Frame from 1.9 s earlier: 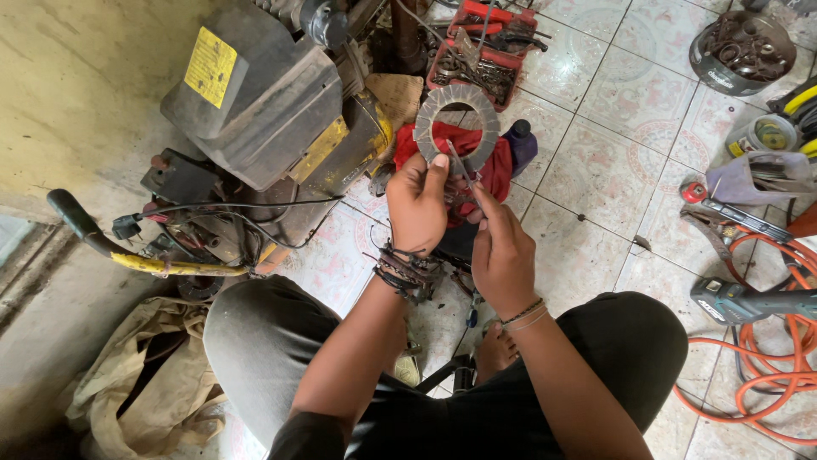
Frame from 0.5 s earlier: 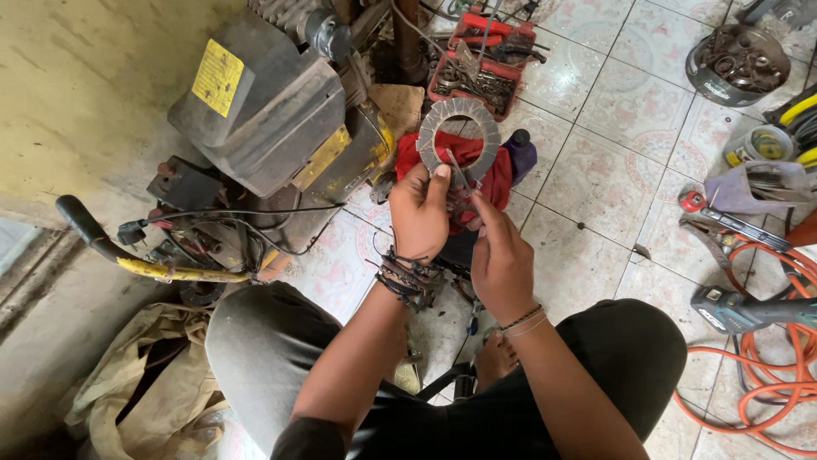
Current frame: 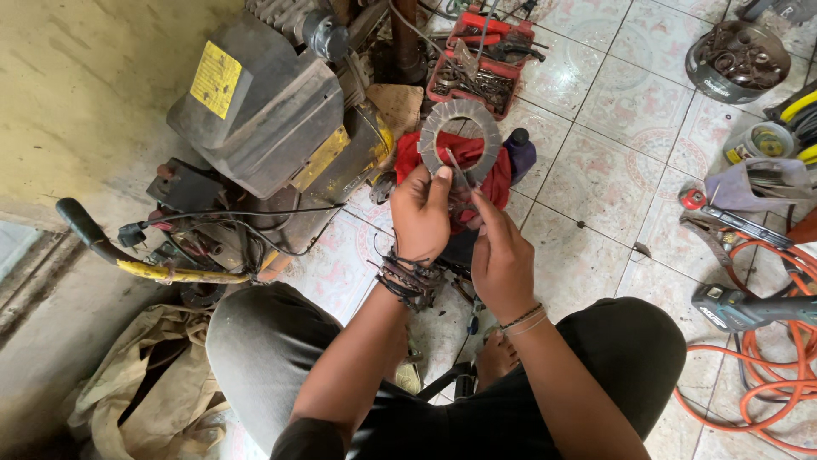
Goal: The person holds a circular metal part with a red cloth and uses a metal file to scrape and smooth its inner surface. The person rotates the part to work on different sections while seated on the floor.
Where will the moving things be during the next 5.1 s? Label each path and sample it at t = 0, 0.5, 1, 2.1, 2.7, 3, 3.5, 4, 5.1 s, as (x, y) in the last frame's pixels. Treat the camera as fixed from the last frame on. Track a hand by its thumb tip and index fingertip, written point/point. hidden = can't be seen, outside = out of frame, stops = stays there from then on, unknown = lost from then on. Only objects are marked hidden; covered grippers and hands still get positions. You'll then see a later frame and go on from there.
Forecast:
grey grooved metal ring: (460, 141) (456, 140) (442, 133) (442, 132) (457, 140) (444, 129) (462, 141) (485, 158) (477, 139)
thin metal file: (465, 180) (463, 180) (458, 187) (456, 186) (463, 181) (488, 194) (485, 209) (493, 202) (485, 195)
left hand: (437, 174)/(446, 190) (436, 175)/(445, 191) (428, 168)/(446, 184) (429, 167)/(444, 186) (440, 173)/(452, 190) (426, 161)/(443, 173) (440, 175)/(455, 190) (449, 192)/(458, 210) (457, 166)/(473, 186)
right hand: (490, 228)/(475, 190) (486, 226)/(470, 188) (483, 228)/(466, 191) (483, 228)/(466, 192) (487, 228)/(470, 192) (508, 235)/(501, 200) (508, 256)/(500, 219) (513, 257)/(505, 217) (503, 247)/(497, 209)

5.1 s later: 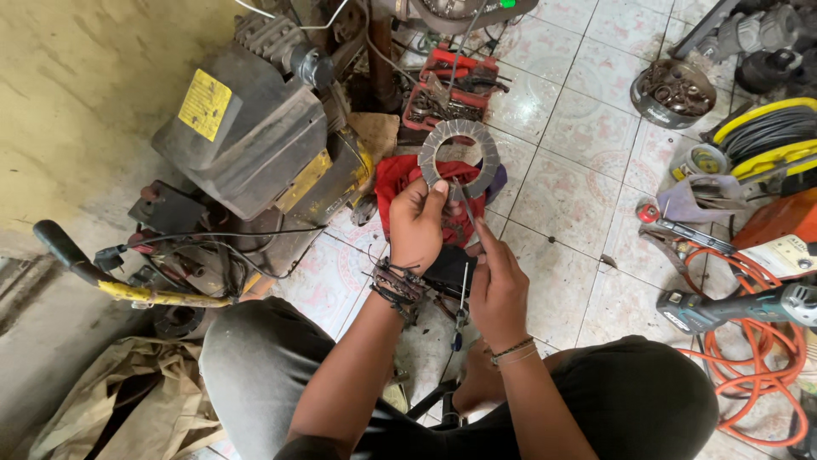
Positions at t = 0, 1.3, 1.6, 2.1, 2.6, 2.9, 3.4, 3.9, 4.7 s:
grey grooved metal ring: (458, 158) (449, 159) (449, 162) (440, 164) (432, 161) (436, 164) (440, 167) (435, 159) (419, 151)
thin metal file: (468, 208) (461, 212) (457, 210) (449, 209) (444, 204) (446, 206) (447, 202) (445, 201) (440, 208)
left hand: (441, 183)/(457, 201) (437, 188)/(451, 207) (432, 193)/(443, 209) (418, 195)/(431, 214) (413, 188)/(422, 207) (419, 192)/(427, 208) (427, 192)/(432, 210) (419, 190)/(429, 205) (404, 184)/(416, 198)
right hand: (487, 256)/(480, 221) (485, 260)/(472, 222) (482, 260)/(467, 223) (477, 258)/(462, 222) (470, 252)/(455, 218) (469, 249)/(455, 214) (471, 247)/(458, 213) (472, 250)/(457, 215) (469, 253)/(452, 219)

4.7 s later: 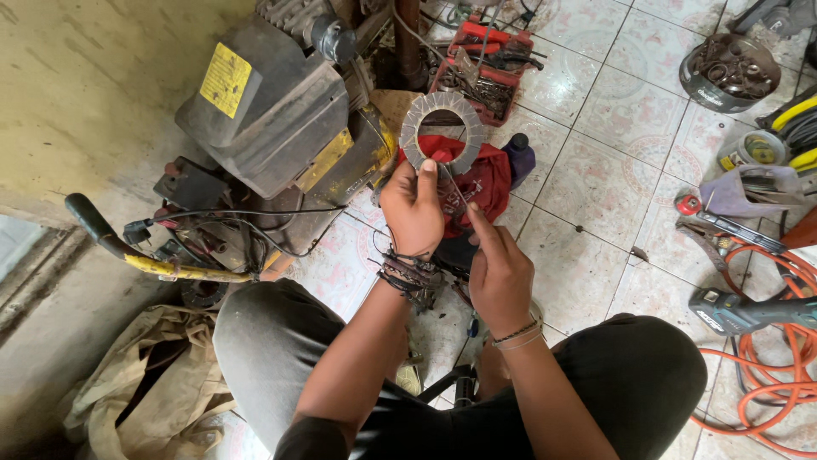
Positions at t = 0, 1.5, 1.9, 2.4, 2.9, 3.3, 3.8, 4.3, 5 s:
grey grooved metal ring: (442, 133) (443, 134) (438, 132) (441, 135) (484, 142) (499, 150) (448, 133) (441, 131) (438, 131)
thin metal file: (461, 194) (460, 196) (459, 198) (472, 196) (525, 200) (501, 188) (470, 194) (462, 196) (463, 195)
left hand: (425, 167)/(436, 183) (426, 168)/(433, 188) (421, 167)/(432, 186) (423, 163)/(440, 183) (458, 173)/(464, 188) (470, 176)/(471, 197) (429, 162)/(446, 175) (425, 158)/(440, 174) (427, 163)/(444, 182)
right hand: (489, 242)/(473, 206) (488, 244)/(471, 209) (487, 246)/(471, 209) (493, 242)/(483, 207) (523, 241)/(537, 210) (515, 231)/(512, 197) (494, 239)/(483, 205) (490, 242)/(474, 207) (490, 240)/(474, 206)

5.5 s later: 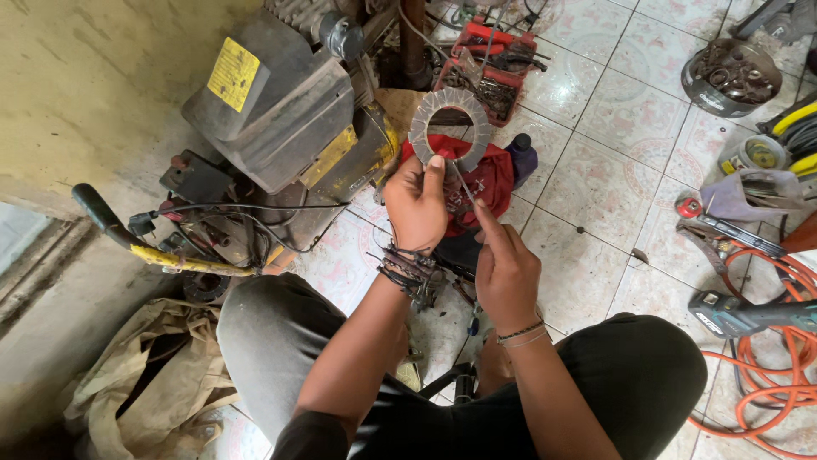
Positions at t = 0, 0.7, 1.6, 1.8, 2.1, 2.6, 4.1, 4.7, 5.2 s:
grey grooved metal ring: (449, 129) (437, 125) (482, 132) (474, 131) (461, 126) (465, 134) (452, 131) (456, 134) (448, 130)
thin metal file: (467, 189) (461, 192) (498, 185) (488, 186) (477, 190) (473, 187) (470, 191) stops
left hand: (432, 161)/(444, 182) (419, 159)/(429, 183) (460, 159)/(471, 172) (456, 159)/(470, 177) (443, 158)/(457, 173) (450, 164)/(462, 179) (439, 160)/(451, 180) (441, 162)/(455, 182) (435, 162)/(444, 182)
right hand: (494, 236)/(478, 202) (490, 239)/(474, 206) (515, 233)/(511, 197) (510, 231)/(499, 198) (501, 235)/(489, 201) (498, 236)/(484, 200) (495, 237)/(479, 202) stops

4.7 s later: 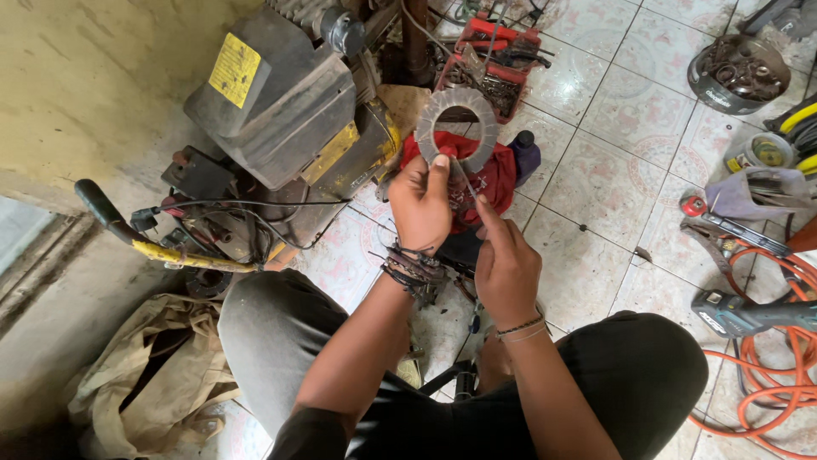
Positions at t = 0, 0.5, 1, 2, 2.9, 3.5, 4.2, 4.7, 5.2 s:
grey grooved metal ring: (456, 130) (447, 126) (444, 121) (483, 132) (450, 124) (456, 129) (430, 110) (484, 133) (455, 132)
thin metal file: (470, 188) (466, 187) (465, 185) (493, 178) (470, 186) (469, 185) (476, 183) (505, 180) (469, 184)
left hand: (440, 158)/(455, 178) (435, 158)/(444, 178) (426, 154)/(435, 173) (467, 161)/(472, 180) (436, 153)/(450, 171) (444, 158)/(456, 178) (415, 142)/(430, 159) (460, 160)/(468, 175) (441, 157)/(455, 175)
right hand: (495, 230)/(479, 197) (493, 233)/(476, 200) (494, 234)/(477, 201) (515, 228)/(507, 192) (501, 236)/(484, 199) (498, 234)/(480, 198) (505, 231)/(490, 195) (520, 228)/(518, 193) (500, 234)/(483, 198)

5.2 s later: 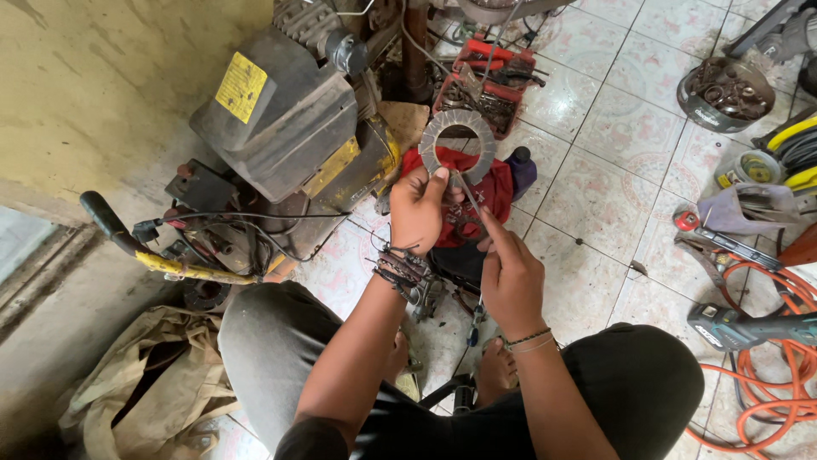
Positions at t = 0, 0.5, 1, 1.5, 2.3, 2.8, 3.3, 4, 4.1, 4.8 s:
grey grooved metal ring: (457, 147) (456, 148) (457, 148) (471, 156) (477, 144) (470, 143) (446, 137) (444, 138) (448, 141) (452, 140)
thin metal file: (471, 198) (469, 199) (469, 198) (473, 192) (500, 194) (488, 196) (470, 202) stops
left hand: (443, 172)/(457, 189) (448, 171)/(457, 192) (443, 174)/(450, 195) (452, 185)/(455, 207) (457, 176)/(461, 192) (455, 175)/(464, 194) (433, 164)/(443, 184) (437, 168)/(450, 189) stops
right hand: (501, 246)/(484, 211) (499, 248)/(480, 210) (497, 247)/(479, 210) (500, 242)/(484, 204) (518, 240)/(511, 204) (517, 244)/(503, 209) (501, 248)/(482, 214) stops

